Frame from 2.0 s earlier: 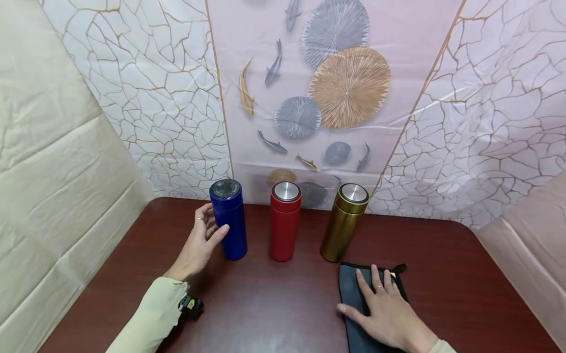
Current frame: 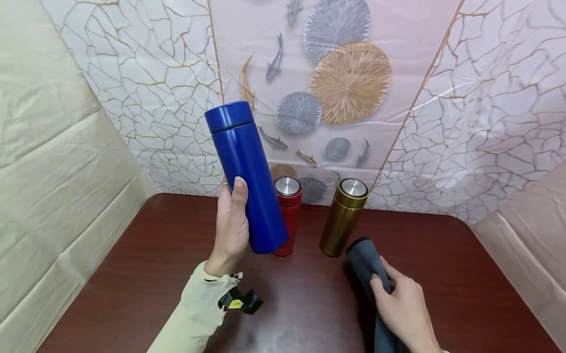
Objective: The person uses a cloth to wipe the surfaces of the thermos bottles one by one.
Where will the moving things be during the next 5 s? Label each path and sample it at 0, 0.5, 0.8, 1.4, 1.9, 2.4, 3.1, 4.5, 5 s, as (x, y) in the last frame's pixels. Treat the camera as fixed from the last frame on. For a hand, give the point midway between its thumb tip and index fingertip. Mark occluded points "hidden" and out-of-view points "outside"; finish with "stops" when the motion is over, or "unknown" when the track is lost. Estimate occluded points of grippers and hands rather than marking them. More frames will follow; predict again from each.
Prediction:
blue thermos bottle: (249, 177) (258, 187) (242, 186) (291, 211) (334, 239) (236, 188) (331, 237) (319, 230) (328, 240)
gray cloth with black trim: (376, 289) (339, 269) (284, 264) (306, 239) (366, 216) (264, 258) (353, 238) (333, 234) (352, 229)
left hand: (250, 170) (256, 179) (246, 178) (292, 189) (336, 221) (237, 175) (335, 221) (322, 214) (332, 222)
right hand: (378, 263) (351, 256) (289, 257) (310, 230) (368, 207) (272, 276) (363, 230) (344, 230) (359, 222)

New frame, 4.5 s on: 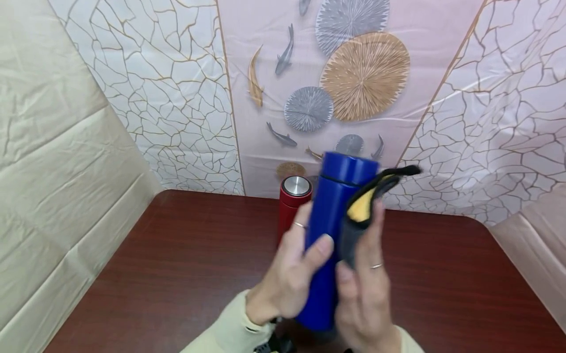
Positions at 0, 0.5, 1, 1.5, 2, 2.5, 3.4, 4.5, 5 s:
blue thermos bottle: (332, 235) (342, 246) (251, 193) (263, 196) (256, 188) (260, 190) (349, 247) (289, 211) (337, 240)
gray cloth with black trim: (350, 243) (370, 238) (280, 264) (283, 265) (289, 272) (278, 269) (374, 253) (300, 252) (353, 248)
left hand: (335, 217) (345, 227) (251, 175) (255, 176) (254, 170) (244, 172) (350, 226) (293, 194) (336, 220)
right hand: (359, 236) (377, 227) (285, 284) (291, 280) (297, 289) (286, 287) (400, 215) (312, 235) (385, 205)

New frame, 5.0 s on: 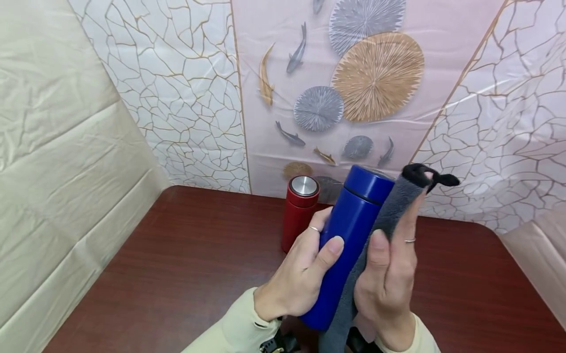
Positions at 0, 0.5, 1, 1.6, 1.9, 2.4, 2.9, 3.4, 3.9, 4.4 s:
blue thermos bottle: (347, 242) (282, 199) (305, 203) (335, 241) (288, 203) (267, 190) (248, 184) (242, 185) (287, 207) (346, 248)
gray cloth with black trim: (364, 250) (281, 265) (302, 257) (351, 251) (285, 261) (282, 263) (271, 268) (267, 266) (294, 256) (365, 259)
left hand: (346, 221) (274, 177) (306, 192) (339, 214) (287, 184) (263, 175) (251, 170) (235, 168) (281, 182) (347, 229)
right hand: (398, 207) (289, 268) (314, 246) (374, 216) (295, 261) (292, 263) (281, 285) (276, 275) (303, 253) (398, 216)

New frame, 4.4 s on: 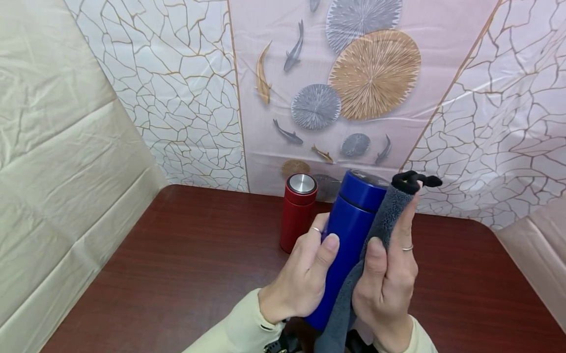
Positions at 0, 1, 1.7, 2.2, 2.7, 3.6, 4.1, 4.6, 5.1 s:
blue thermos bottle: (344, 245) (273, 200) (338, 244) (281, 204) (258, 193) (328, 235) (277, 198) (255, 187) (248, 193)
gray cloth with black trim: (363, 255) (280, 263) (356, 252) (286, 253) (265, 264) (344, 247) (275, 263) (275, 264) (295, 270)
left hand: (345, 226) (262, 176) (341, 224) (276, 180) (247, 172) (334, 216) (264, 172) (243, 166) (249, 177)
right hand: (395, 213) (290, 263) (385, 206) (295, 250) (271, 268) (361, 215) (284, 266) (283, 269) (299, 263)

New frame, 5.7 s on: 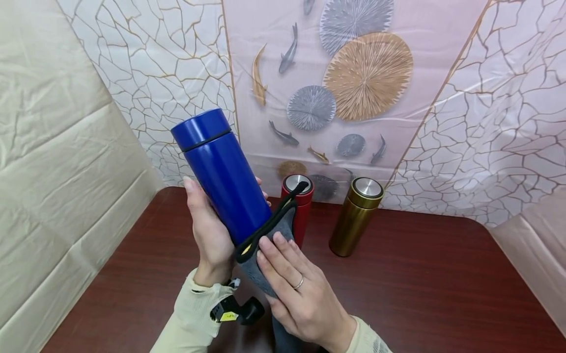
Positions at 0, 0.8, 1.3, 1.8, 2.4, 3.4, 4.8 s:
blue thermos bottle: (235, 196) (316, 236) (303, 230) (254, 199) (324, 245) (248, 197) (256, 199)
gray cloth with black trim: (264, 265) (326, 257) (312, 255) (267, 263) (334, 255) (263, 263) (266, 262)
left hand: (222, 167) (321, 211) (308, 199) (241, 173) (331, 215) (232, 170) (244, 173)
right hand: (269, 274) (344, 223) (328, 231) (275, 266) (358, 216) (272, 271) (275, 265)

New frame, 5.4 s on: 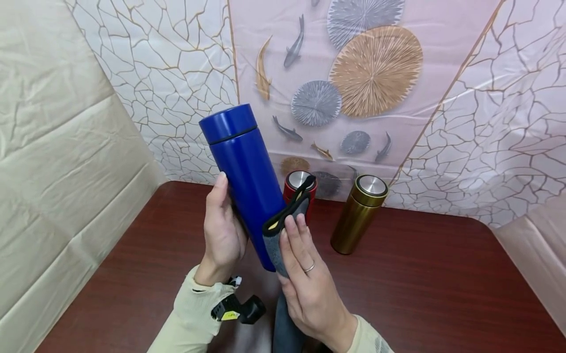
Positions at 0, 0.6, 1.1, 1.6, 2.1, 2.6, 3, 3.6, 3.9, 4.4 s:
blue thermos bottle: (253, 189) (243, 188) (249, 191) (319, 238) (315, 236) (256, 197) (281, 211) (326, 246) (288, 216) (259, 197)
gray cloth with black trim: (279, 257) (265, 264) (265, 263) (332, 257) (325, 256) (268, 263) (287, 257) (342, 255) (293, 257) (264, 268)
left hand: (243, 163) (234, 164) (237, 167) (323, 204) (321, 203) (243, 168) (276, 177) (334, 213) (287, 184) (245, 166)
right hand: (287, 253) (274, 274) (273, 270) (348, 224) (343, 227) (275, 272) (298, 252) (360, 219) (301, 254) (274, 274)

